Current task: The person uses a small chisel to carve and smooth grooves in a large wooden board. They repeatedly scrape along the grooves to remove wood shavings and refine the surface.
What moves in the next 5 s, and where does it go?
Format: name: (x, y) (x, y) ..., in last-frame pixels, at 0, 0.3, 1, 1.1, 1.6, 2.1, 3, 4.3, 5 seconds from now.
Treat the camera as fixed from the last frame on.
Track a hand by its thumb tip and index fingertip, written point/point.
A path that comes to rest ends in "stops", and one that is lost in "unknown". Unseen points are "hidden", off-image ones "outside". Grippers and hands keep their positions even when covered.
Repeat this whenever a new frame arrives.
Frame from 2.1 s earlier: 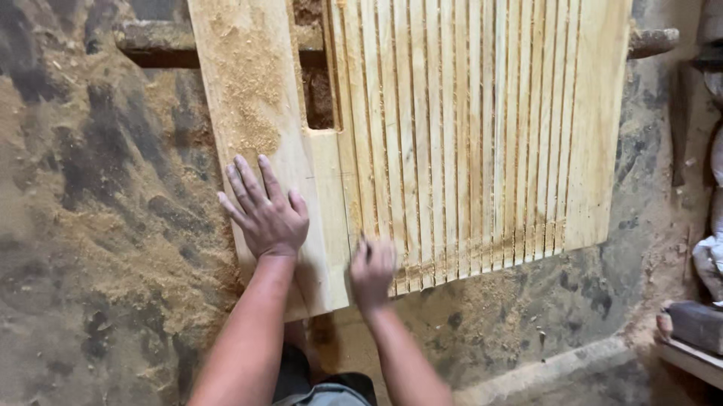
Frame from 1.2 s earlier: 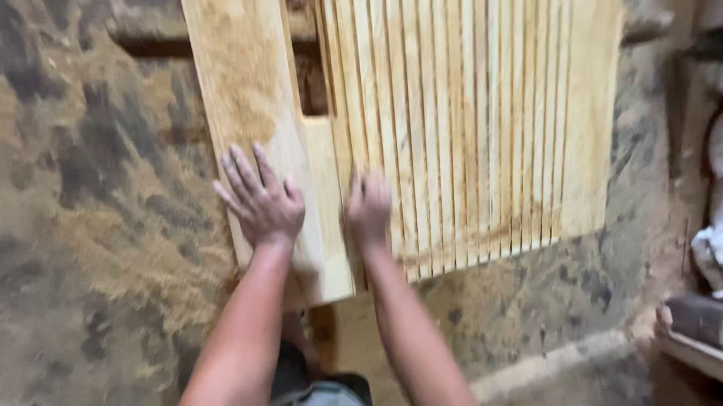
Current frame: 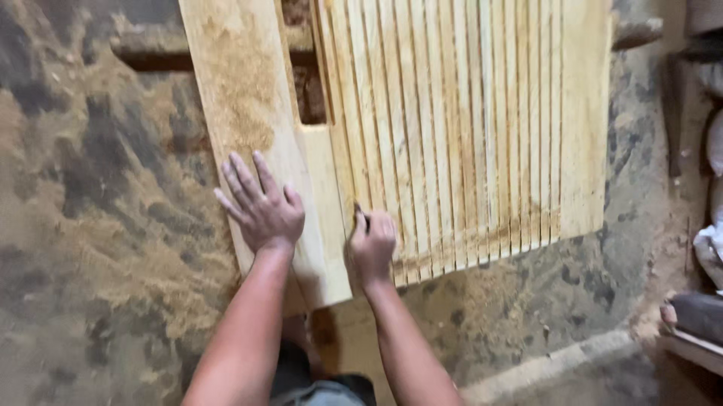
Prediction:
small dark chisel: (360, 214) (355, 153) (366, 147) (372, 196) (366, 176) (360, 126) (378, 253) (373, 252) (377, 287)
left hand: (289, 189)/(253, 154) (290, 187)/(255, 151) (297, 182)/(262, 147) (298, 179)/(263, 144) (294, 180)/(260, 146) (296, 179)/(260, 143) (297, 179)/(262, 143) (295, 185)/(263, 151) (296, 185)/(263, 152)
right hand: (363, 215)/(361, 217) (359, 155)/(359, 164) (365, 147)/(362, 150) (371, 197)/(371, 197) (367, 182)/(368, 183) (362, 137)/(364, 139) (374, 241)/(379, 244) (371, 250)/(373, 253) (372, 275)/(374, 279)

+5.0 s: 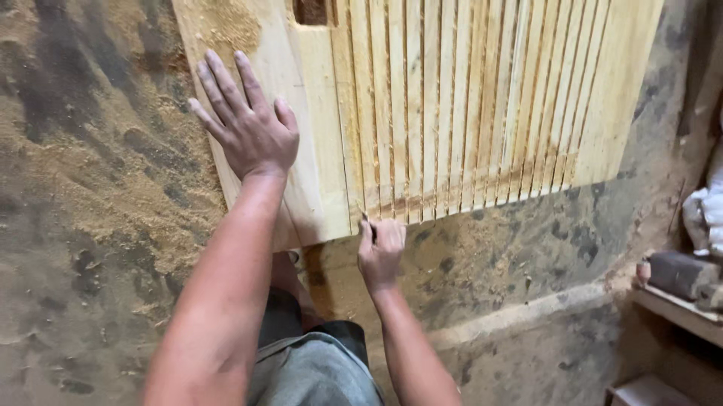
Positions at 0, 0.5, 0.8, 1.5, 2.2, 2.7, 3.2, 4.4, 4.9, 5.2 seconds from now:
small dark chisel: (368, 223) (370, 204) (368, 207) (366, 164) (368, 202) (365, 178) (364, 183) (367, 216) (365, 185) (369, 241)
right hand: (364, 211)/(365, 215) (362, 189)/(363, 198) (363, 190)/(365, 197) (360, 166)/(358, 173) (360, 193)/(362, 199) (358, 170)/(358, 175) (358, 175)/(357, 186) (362, 206)/(364, 209) (359, 170)/(358, 177) (366, 242)/(369, 246)

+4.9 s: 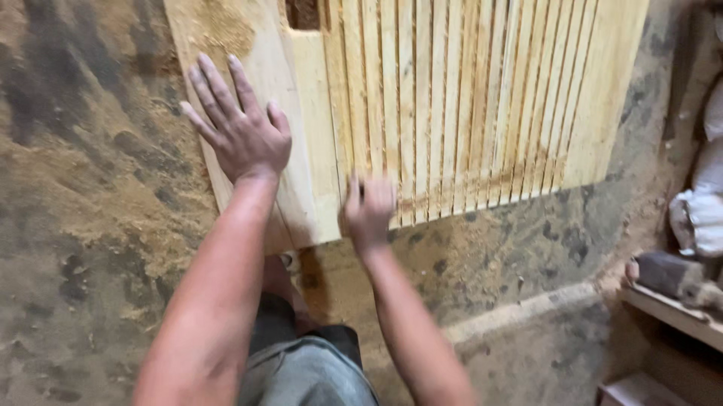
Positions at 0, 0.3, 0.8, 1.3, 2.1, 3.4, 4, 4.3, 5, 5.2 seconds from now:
small dark chisel: (359, 186) (361, 241) (366, 228) (359, 221) (353, 186) (352, 207) (354, 199) (353, 159) (368, 165) (371, 153)
left hand: (267, 97)/(224, 50) (272, 100)/(228, 51) (271, 100)/(229, 55) (271, 100)/(226, 50) (271, 102)/(227, 54) (273, 96)/(231, 45) (272, 94)/(229, 42) (270, 95)/(225, 43) (283, 84)/(239, 29) (286, 79)/(242, 24)
right hand: (353, 172)/(352, 179) (358, 242)/(361, 246) (362, 227)/(367, 231) (356, 209)/(358, 216) (350, 188)/(349, 196) (351, 199)/(353, 207) (353, 192)/(354, 200) (352, 153)/(349, 162) (363, 153)/(364, 153) (369, 144)/(370, 147)

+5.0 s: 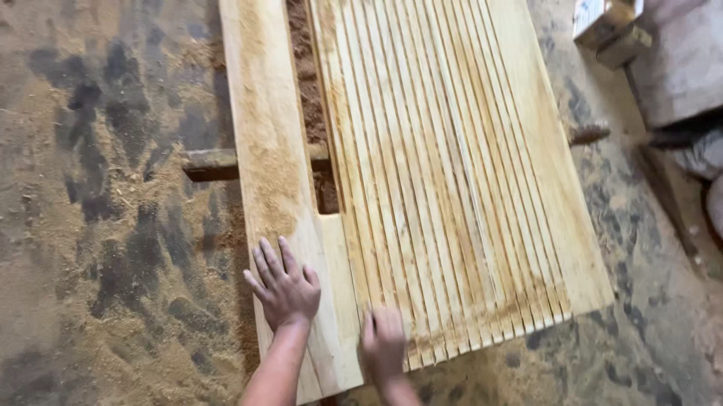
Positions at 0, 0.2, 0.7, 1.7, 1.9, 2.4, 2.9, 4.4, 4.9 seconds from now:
small dark chisel: (372, 319) (375, 309) (374, 298) (371, 276) (355, 194) (372, 312) (376, 321) (360, 258) (369, 291)
right hand: (367, 310)/(368, 310) (372, 302)/(373, 305) (370, 295)/(372, 299) (368, 268)/(368, 274) (356, 200)/(358, 205) (369, 306)/(370, 315) (367, 312)/(365, 322) (358, 253)/(359, 259) (365, 286)/(365, 292)

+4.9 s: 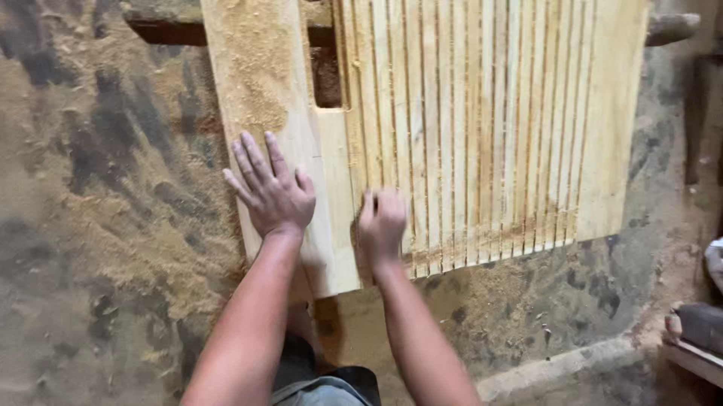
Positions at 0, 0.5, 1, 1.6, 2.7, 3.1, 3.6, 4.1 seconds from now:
small dark chisel: (373, 200) (374, 251) (380, 275) (377, 270) (377, 210) (376, 208) (376, 195) (376, 206)
right hand: (368, 193)/(368, 199) (370, 244)/(368, 246) (377, 260)/(378, 266) (374, 261)/(377, 268) (372, 207)/(372, 218) (372, 202)/(368, 209) (371, 191)/(369, 200) (373, 199)/(369, 209)

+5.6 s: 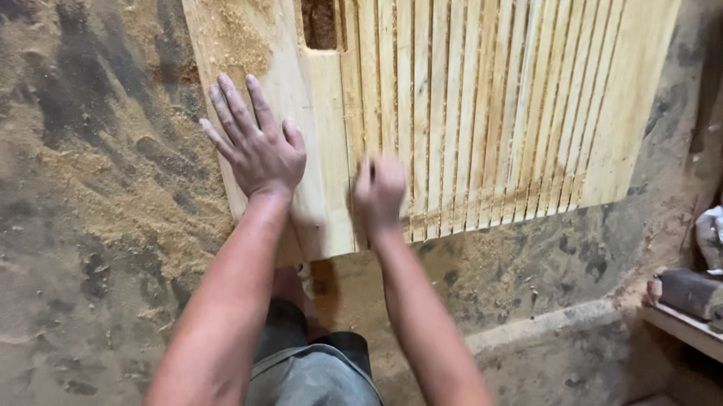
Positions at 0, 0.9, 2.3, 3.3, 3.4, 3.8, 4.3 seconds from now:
small dark chisel: (371, 168) (370, 183) (370, 161) (373, 179) (376, 196) (374, 179) (369, 164)
left hand: (284, 122)/(243, 73) (286, 123)/(243, 75) (286, 126)/(247, 80) (291, 127)/(252, 83) (293, 129)/(253, 86) (294, 127)/(253, 83) (291, 129)/(248, 85)
right hand: (367, 155)/(364, 170) (369, 181)/(367, 189) (368, 154)/(363, 171) (371, 184)/(374, 191) (371, 193)/(372, 197) (374, 186)/(373, 190) (367, 171)/(368, 177)

